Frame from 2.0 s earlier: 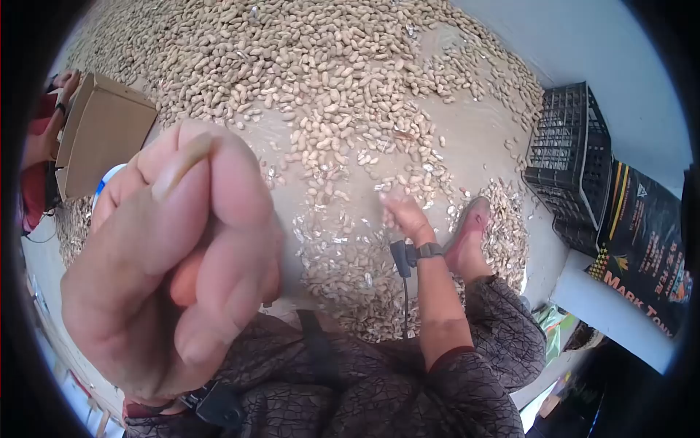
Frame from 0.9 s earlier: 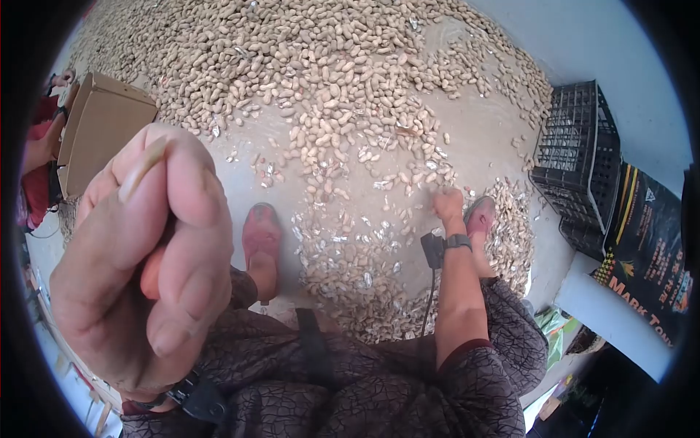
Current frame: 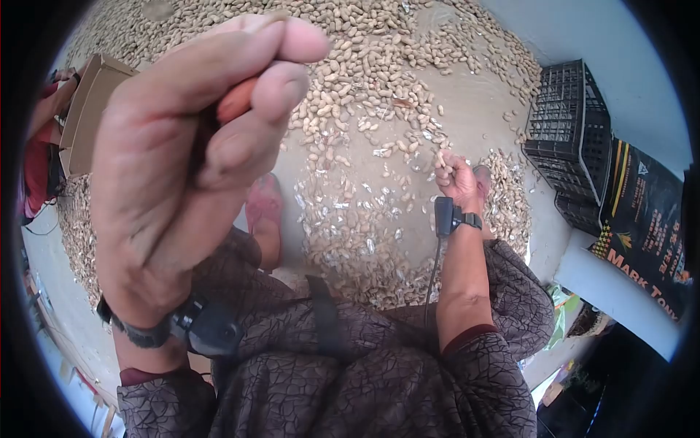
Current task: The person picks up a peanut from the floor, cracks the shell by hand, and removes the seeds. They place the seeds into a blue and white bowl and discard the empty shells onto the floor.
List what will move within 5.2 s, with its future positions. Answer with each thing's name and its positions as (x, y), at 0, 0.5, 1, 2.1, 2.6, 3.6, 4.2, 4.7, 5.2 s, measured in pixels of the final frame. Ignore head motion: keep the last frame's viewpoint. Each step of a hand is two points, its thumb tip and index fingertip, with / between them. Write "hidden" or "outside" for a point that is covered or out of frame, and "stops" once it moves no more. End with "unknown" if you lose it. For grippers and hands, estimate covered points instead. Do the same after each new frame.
peanut in shell: (442, 160) (446, 157) (443, 183) (469, 267) (492, 285) (484, 285) (492, 289) (484, 281) (487, 241)
right hand: (445, 155)/(440, 152) (458, 162)/(444, 143) (463, 181)/(451, 175) (482, 266)/(482, 228) (472, 314)/(464, 228) (481, 283)/(469, 232) (480, 310)/(456, 250) (482, 286)/(455, 241) (479, 262)/(476, 233)

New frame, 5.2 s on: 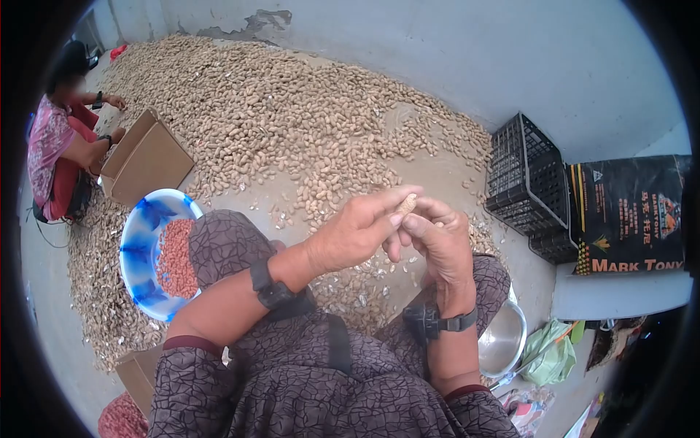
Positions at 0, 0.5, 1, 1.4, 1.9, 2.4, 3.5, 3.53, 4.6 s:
peanut in shell: (407, 206) (410, 211) (411, 211) (411, 214) (410, 214) (399, 218) (383, 218) (383, 219) (385, 231)
left hand: (403, 214)/(417, 192) (397, 221)/(424, 192) (399, 210)/(408, 196) (398, 212)/(406, 203) (396, 208)/(406, 207) (401, 209)/(408, 228) (386, 194)/(380, 228) (386, 197)/(382, 229) (385, 234)/(394, 240)
right hand: (406, 217)/(402, 206) (402, 225)/(400, 219) (397, 225)/(401, 213) (397, 226)/(403, 220) (393, 224)/(401, 224) (391, 227)/(387, 221) (377, 231)/(385, 226) (377, 231)/(386, 227) (392, 226)/(388, 231)

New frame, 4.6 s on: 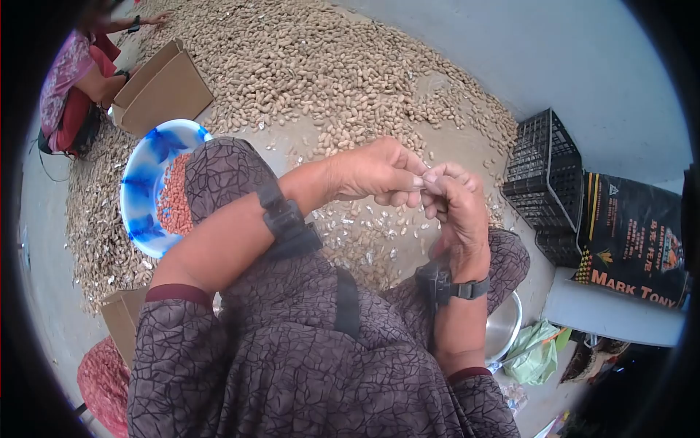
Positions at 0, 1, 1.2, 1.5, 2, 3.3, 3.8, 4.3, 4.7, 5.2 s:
peanut in shell: (423, 181) (459, 192) (448, 195) (436, 198) hidden hidden hidden hidden hidden hidden
peanut in shell: hidden hidden hidden hidden hidden (434, 177) (443, 157) (436, 151) (452, 161) (445, 170)
left hand: (424, 183)/(429, 192) (419, 197)/(406, 214) (425, 189)/(418, 214) (423, 187)/(423, 208) (414, 183)/(425, 187) (429, 180)/(428, 187) (437, 151)/(444, 147) (431, 140)/(434, 151) (455, 159)/(465, 159) (451, 173)/(458, 175)
right hand: (431, 176)/(426, 181) (450, 194)/(445, 182) (435, 197)/(436, 188) (420, 203)/(429, 190) (445, 195)/(434, 192) (449, 158)/(430, 167) (457, 157)/(442, 163) (451, 154)/(434, 158) (457, 165)/(444, 155) (439, 173)/(426, 155)

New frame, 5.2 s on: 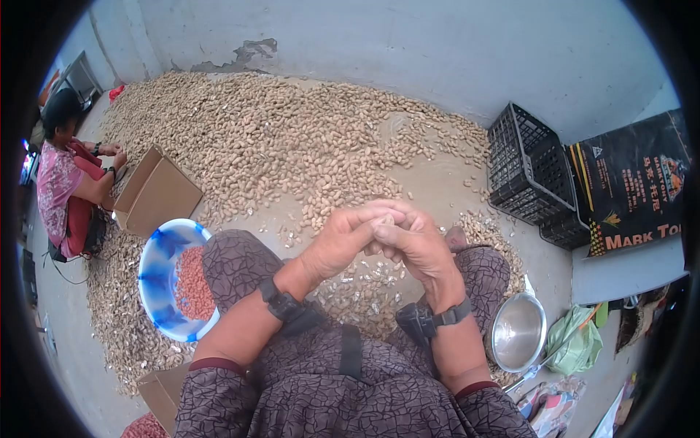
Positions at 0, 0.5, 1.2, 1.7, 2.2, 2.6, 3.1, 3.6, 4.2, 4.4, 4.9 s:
peanut in shell: (386, 220) (389, 225) (382, 207) (369, 210) (372, 219) (374, 231) hidden hidden hidden hidden hidden
left hand: (389, 222)/(403, 219) (392, 237)/(400, 242) (376, 206)/(386, 202) (361, 203)/(374, 205) (370, 203)/(374, 220) (369, 206)/(374, 225) (396, 237)/(402, 233) (369, 213)/(375, 215) (379, 222)/(395, 216) (386, 231)/(401, 219) (390, 235)/(404, 226)
right hand: (377, 227)/(369, 212) (381, 223)/(370, 214) (388, 205)/(383, 208) (374, 209)/(373, 217) (372, 224)/(384, 223) (379, 234)/(391, 232) (408, 193)/(383, 215) (384, 218)/(383, 214) (379, 219)/(377, 213) (379, 227)/(372, 217) (381, 223)/(372, 218)

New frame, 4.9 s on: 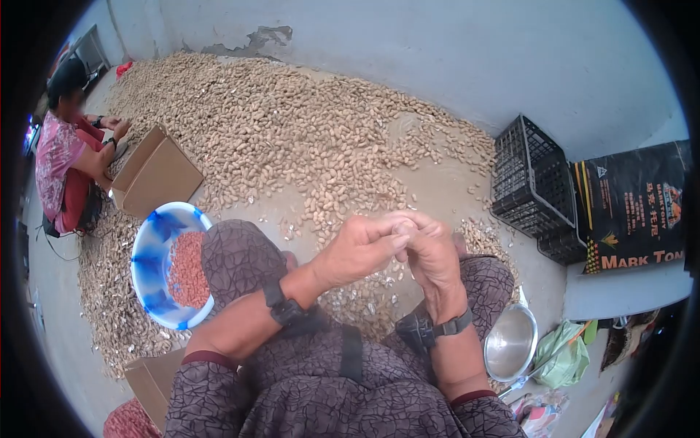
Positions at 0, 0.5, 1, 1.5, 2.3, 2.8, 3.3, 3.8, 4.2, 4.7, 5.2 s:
peanut in shell: (404, 229) (399, 216) (391, 211) (384, 208) (382, 216) (395, 210) (397, 206) (405, 213) (394, 219) (393, 213) (401, 216)
left hand: (406, 238)/(419, 230) (398, 210)/(416, 211) (389, 212)/(403, 210) (375, 206)/(391, 202) (379, 197)/(388, 214) (386, 206)/(395, 219) (384, 210)/(385, 207) (394, 219)/(389, 219) (396, 221)/(391, 227) (384, 210)/(386, 218) (391, 213)/(388, 216)
right hand: (397, 225)/(386, 218) (401, 215)/(387, 209) (396, 211)/(388, 213) (394, 204)/(387, 210) (383, 220)/(390, 218) (405, 210)/(399, 209) (398, 211)/(394, 218) (406, 214)/(405, 215) (397, 221)/(396, 225) (395, 214)/(396, 216) (401, 224)/(397, 223)

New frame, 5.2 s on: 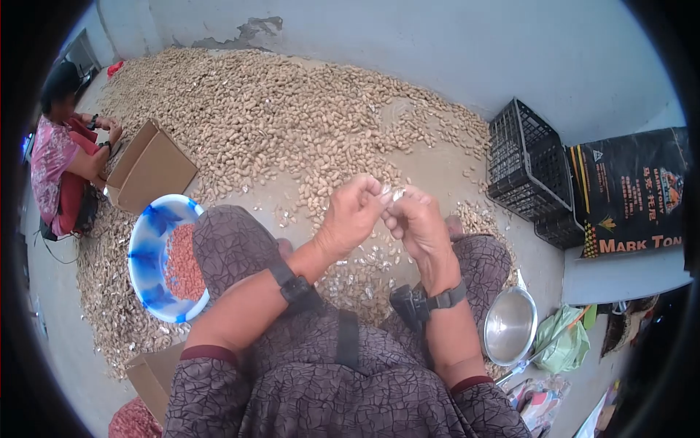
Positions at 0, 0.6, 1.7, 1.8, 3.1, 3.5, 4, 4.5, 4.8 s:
peanut in shell: (394, 195) (379, 195) (388, 200) (389, 202) (389, 206) (395, 213) (384, 207) (375, 216) (373, 222)
left hand: (384, 192)/(380, 195) (374, 187)/(377, 197) (385, 193)/(384, 208) (384, 194)/(384, 209) (383, 203)/(391, 220) (376, 212)/(394, 223) (384, 207)/(381, 221) (374, 216)/(376, 223) (371, 221)/(374, 232)
right hand: (394, 203)/(390, 203) (389, 208)/(385, 207) (390, 198)/(388, 201) (391, 198)/(388, 201) (402, 192)/(398, 198) (404, 190)/(401, 202) (390, 195)/(387, 207) (384, 213)/(380, 213) (375, 227)/(375, 222)

